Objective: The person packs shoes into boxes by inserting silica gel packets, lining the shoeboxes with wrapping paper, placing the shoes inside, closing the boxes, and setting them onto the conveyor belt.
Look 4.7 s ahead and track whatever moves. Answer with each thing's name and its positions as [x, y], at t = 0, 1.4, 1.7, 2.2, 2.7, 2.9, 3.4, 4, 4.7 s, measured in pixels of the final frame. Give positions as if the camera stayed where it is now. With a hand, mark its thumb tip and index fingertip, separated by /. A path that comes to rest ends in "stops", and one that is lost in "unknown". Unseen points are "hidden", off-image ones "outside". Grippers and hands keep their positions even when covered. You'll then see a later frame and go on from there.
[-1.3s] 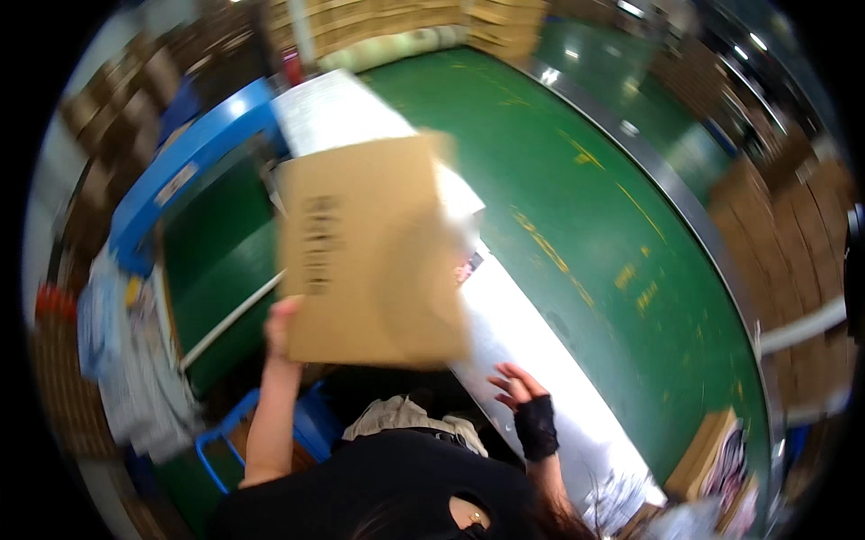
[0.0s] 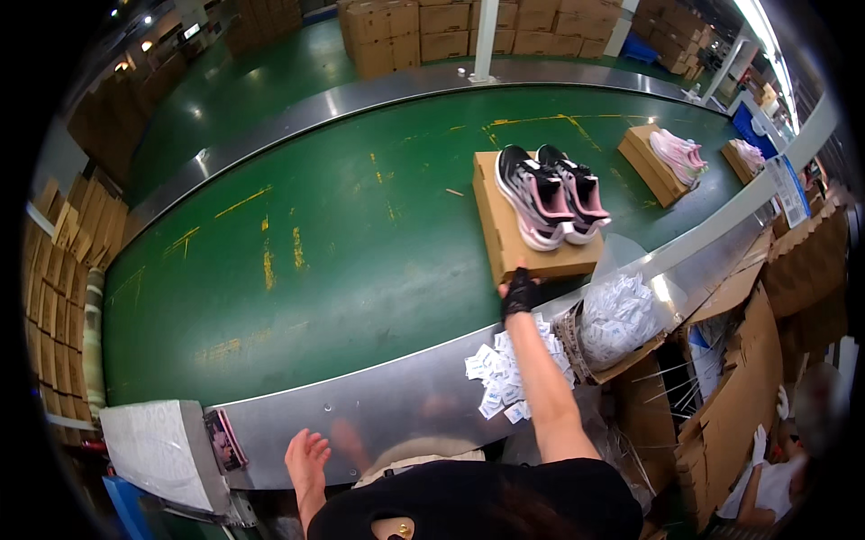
brown 361 kids shoebox: [527, 227] [341, 295] [357, 284] [368, 270] [346, 289] stops
black and pink sneaker: [572, 192] [316, 408] stops
black and pink sneaker: [531, 197] [311, 448] [317, 451] stops
patterned white wrapping paper sheet: hidden hidden hidden hidden hidden hidden [150, 451] [158, 457] [170, 395]
left hand: [301, 435]/[306, 433] [249, 355]/[257, 344] [335, 323]/[329, 318] [277, 345]/[275, 333] [234, 374]/[235, 368] [206, 405]/[210, 402] [169, 445]/[170, 440] [175, 461]/[177, 464] [170, 370]/[174, 368]
right hand: [522, 258]/[526, 272] [347, 462]/[343, 439] [364, 374]/[361, 348] [454, 295]/[449, 289] [548, 345]/[552, 341] [545, 329]/[545, 328] [303, 306]/[313, 308] [423, 363]/[433, 363] [293, 411]/[274, 369]

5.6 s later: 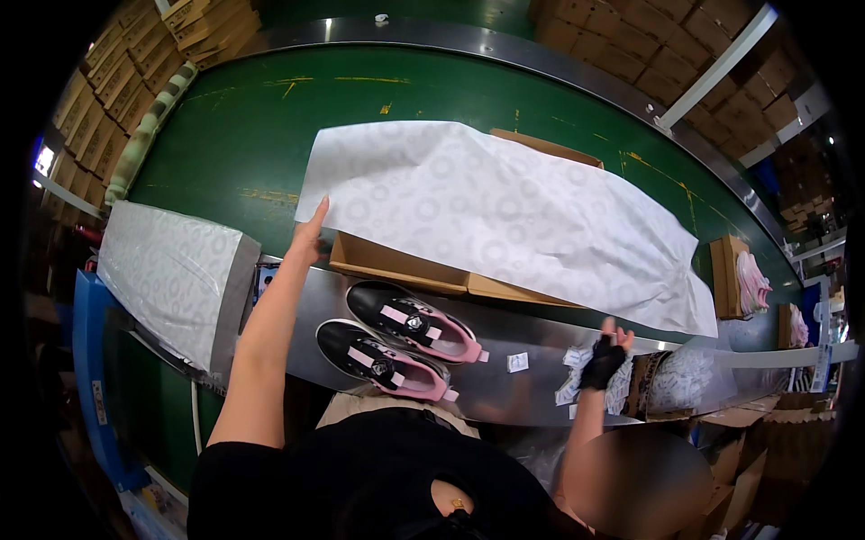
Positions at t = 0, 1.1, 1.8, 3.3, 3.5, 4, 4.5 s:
brown 361 kids shoebox: [453, 263] [453, 263] [453, 263] [408, 193] [408, 200] [345, 199] [128, 352]
black and pink sneaker: [383, 360] [383, 360] [435, 333] hidden hidden hidden hidden
patterned white wrapping paper sheet: [500, 223] [436, 191] [430, 207] hidden hidden hidden hidden
left hand: [326, 202]/[325, 214] [410, 243]/[409, 211] [404, 326]/[407, 275] [351, 215]/[357, 222] [358, 225]/[355, 232] [272, 226]/[308, 227] [127, 416]/[140, 390]
right hand: [599, 323]/[616, 323] [409, 260]/[424, 257] [485, 342]/[481, 340] [466, 276]/[450, 244] [463, 277]/[444, 244] [449, 236]/[440, 180] [430, 345]/[435, 317]

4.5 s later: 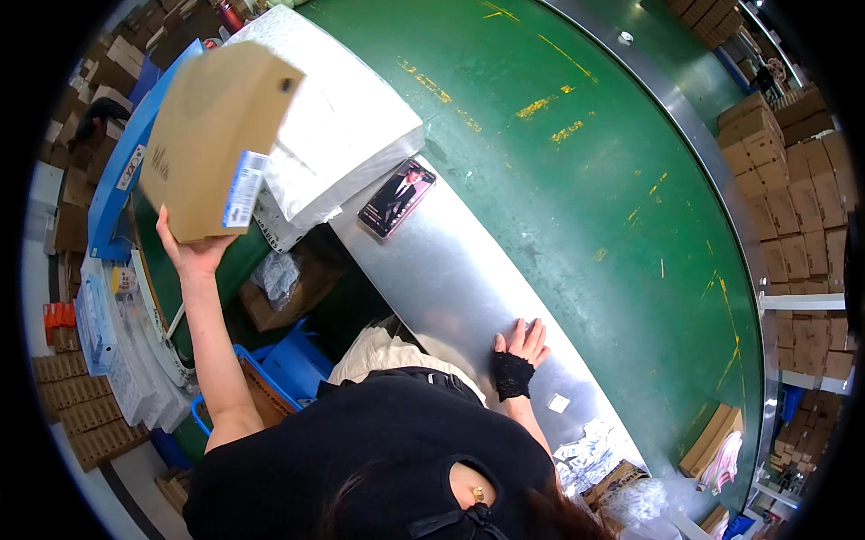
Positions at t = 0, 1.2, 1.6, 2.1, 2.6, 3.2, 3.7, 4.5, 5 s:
brown 361 kids shoebox: [216, 142] [167, 166] hidden hidden hidden hidden hidden hidden hidden
white silica gel packet: [558, 402] [558, 402] [558, 402] [555, 401] [561, 467] hidden hidden hidden hidden
left hand: [166, 204]/[200, 187] [453, 328]/[474, 297] [453, 313]/[470, 291] [442, 289]/[456, 270] [446, 281]/[452, 257] [446, 282]/[451, 258] unknown
right hand: [501, 338]/[525, 320] [511, 342]/[527, 327] [508, 335]/[527, 326] [539, 390]/[547, 384] [552, 454]/[561, 456] [576, 464]/[584, 470] [577, 468]/[579, 473] [585, 451]/[589, 454] [575, 468]/[588, 471]

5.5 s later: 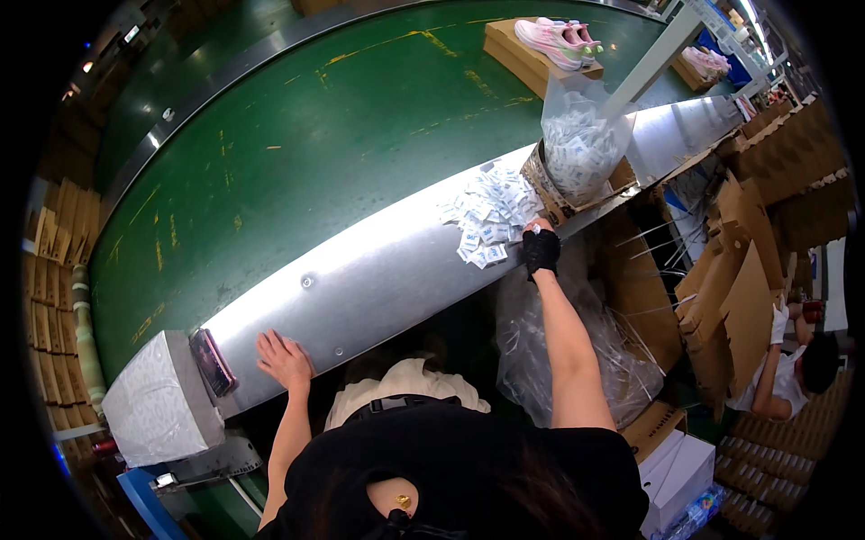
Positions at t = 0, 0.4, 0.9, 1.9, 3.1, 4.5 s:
brown 361 kids shoebox: [534, 57] [534, 57] [534, 57] [534, 57] [534, 57] [489, 66]
right hand: [528, 226]/[532, 227] [500, 214]/[504, 212] [486, 256]/[493, 250] [374, 287]/[362, 275] [366, 259]/[359, 244] [525, 93]/[518, 104]

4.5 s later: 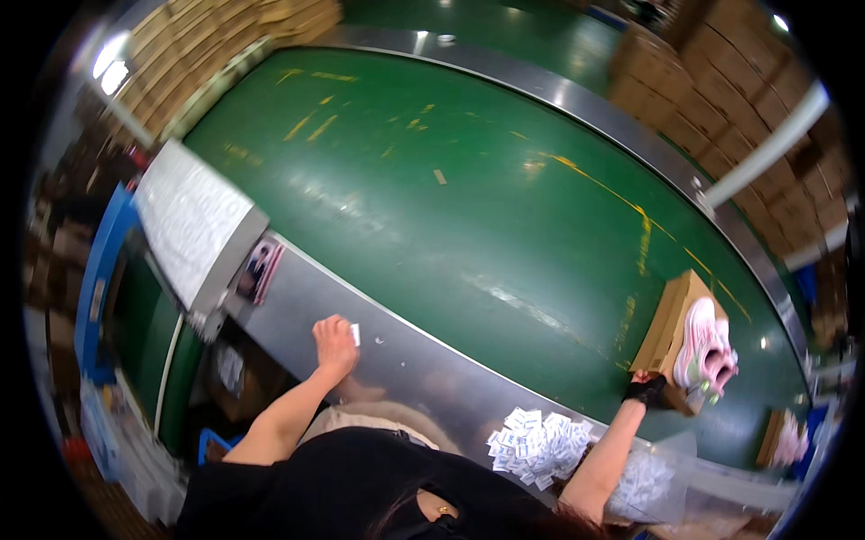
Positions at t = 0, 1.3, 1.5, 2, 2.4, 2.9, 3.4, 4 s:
brown 361 kids shoebox: [674, 337] [338, 254] [338, 254] [338, 254] [416, 247] [457, 263] [457, 257] [451, 256]
pink and white sneaker: [696, 346] [428, 261] [339, 288] [328, 360] stops
pink and white sneaker: [720, 352] [475, 260] [379, 274] [354, 327] [360, 332] stops
white silica gel packet: [354, 333] [334, 308] [299, 275] [344, 300] [372, 270] [371, 277] stops
left hand: [350, 333]/[348, 325] [326, 294]/[328, 296] [291, 268]/[293, 272] [346, 297]/[344, 300] [369, 267]/[368, 265] [378, 256]/[375, 250] [214, 231]/[211, 225] [196, 237]/[197, 237]
right hand: [668, 375]/[654, 376] [446, 292]/[481, 292] [382, 320]/[407, 305] [373, 371]/[380, 351] [438, 325]/[465, 293] [471, 356]/[463, 357] [397, 306]/[401, 294] [402, 306]/[408, 294]

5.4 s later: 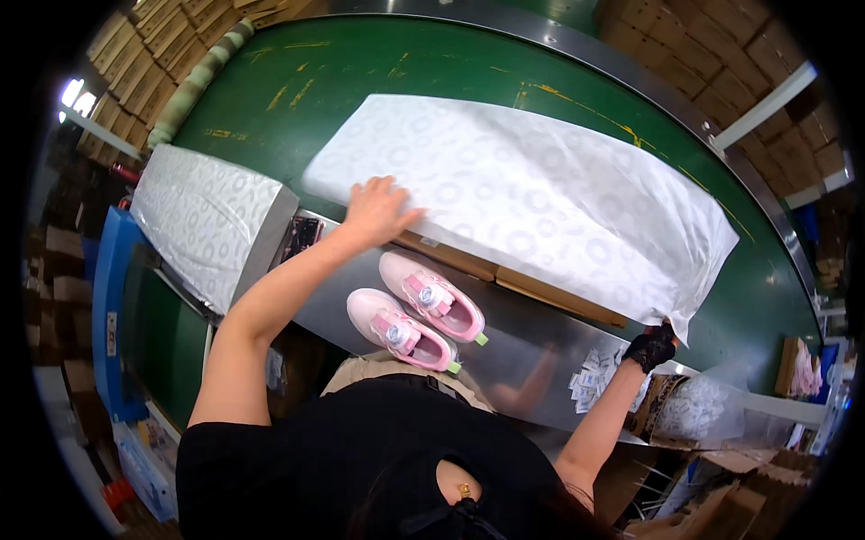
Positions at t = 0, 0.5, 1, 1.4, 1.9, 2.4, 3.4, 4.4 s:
brown 361 kids shoebox: [507, 270] [507, 270] [507, 270] [507, 270] [507, 270] [507, 270] [504, 176] [386, 157]
pink and white sneaker: [401, 332] [399, 328] [496, 181] hidden hidden hidden hidden hidden
pink and white sneaker: [432, 297] [432, 297] [432, 297] [432, 297] [432, 297] [414, 271] [480, 175] hidden
patterned white wrapping paper sheet: [527, 202] [534, 197] [506, 177] [507, 172] [491, 185] [474, 179] [474, 179] hidden
left hand: [417, 213]/[400, 194] [398, 184]/[402, 199] [370, 184]/[365, 191] [430, 209]/[434, 217] [440, 226]/[450, 195] [390, 289]/[402, 245] [450, 186]/[455, 197] [320, 177]/[349, 183]
right hand: [668, 319]/[676, 316] [428, 363]/[431, 356] [488, 216]/[495, 231] [445, 241]/[459, 215] [523, 315]/[529, 306] [444, 287]/[441, 268] [518, 254]/[529, 248] [488, 213]/[491, 161]

